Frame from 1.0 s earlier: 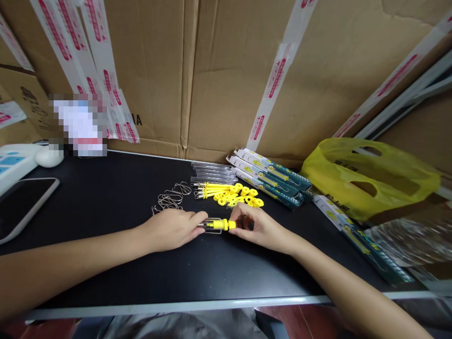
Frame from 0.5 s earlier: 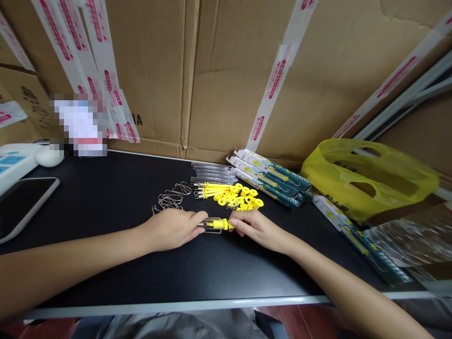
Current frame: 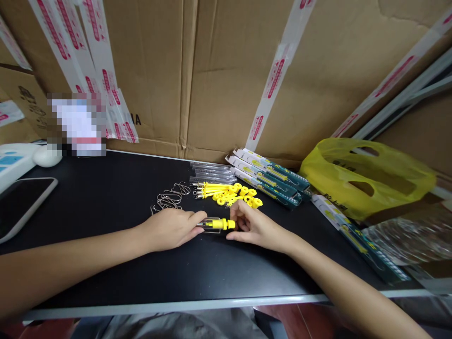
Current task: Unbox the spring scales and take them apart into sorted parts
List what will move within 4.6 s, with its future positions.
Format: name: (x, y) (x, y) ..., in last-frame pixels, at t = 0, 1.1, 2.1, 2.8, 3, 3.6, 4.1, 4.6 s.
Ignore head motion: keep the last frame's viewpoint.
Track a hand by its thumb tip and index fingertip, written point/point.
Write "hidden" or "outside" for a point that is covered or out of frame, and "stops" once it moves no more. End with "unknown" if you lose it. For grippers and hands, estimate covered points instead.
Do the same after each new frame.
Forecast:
spring scale with yellow ends: (211, 224) (210, 224) (211, 224) (212, 225) (212, 225) (209, 221) (206, 225) (207, 233)
small yellow plastic nut: (232, 224) (229, 224) (257, 211) stops
left hand: (199, 229)/(201, 221) (199, 229)/(201, 222) (199, 229)/(201, 221) (202, 228)/(205, 216) (200, 227)/(206, 218) (205, 226)/(207, 216) (204, 229)/(206, 219) (206, 236)/(205, 230)
right hand: (228, 238)/(233, 222) (229, 225)/(233, 231) (259, 213)/(259, 212) (225, 234)/(225, 227) (224, 236)/(229, 232) (214, 232)/(213, 234) (216, 234)/(214, 235) (222, 229)/(218, 228)

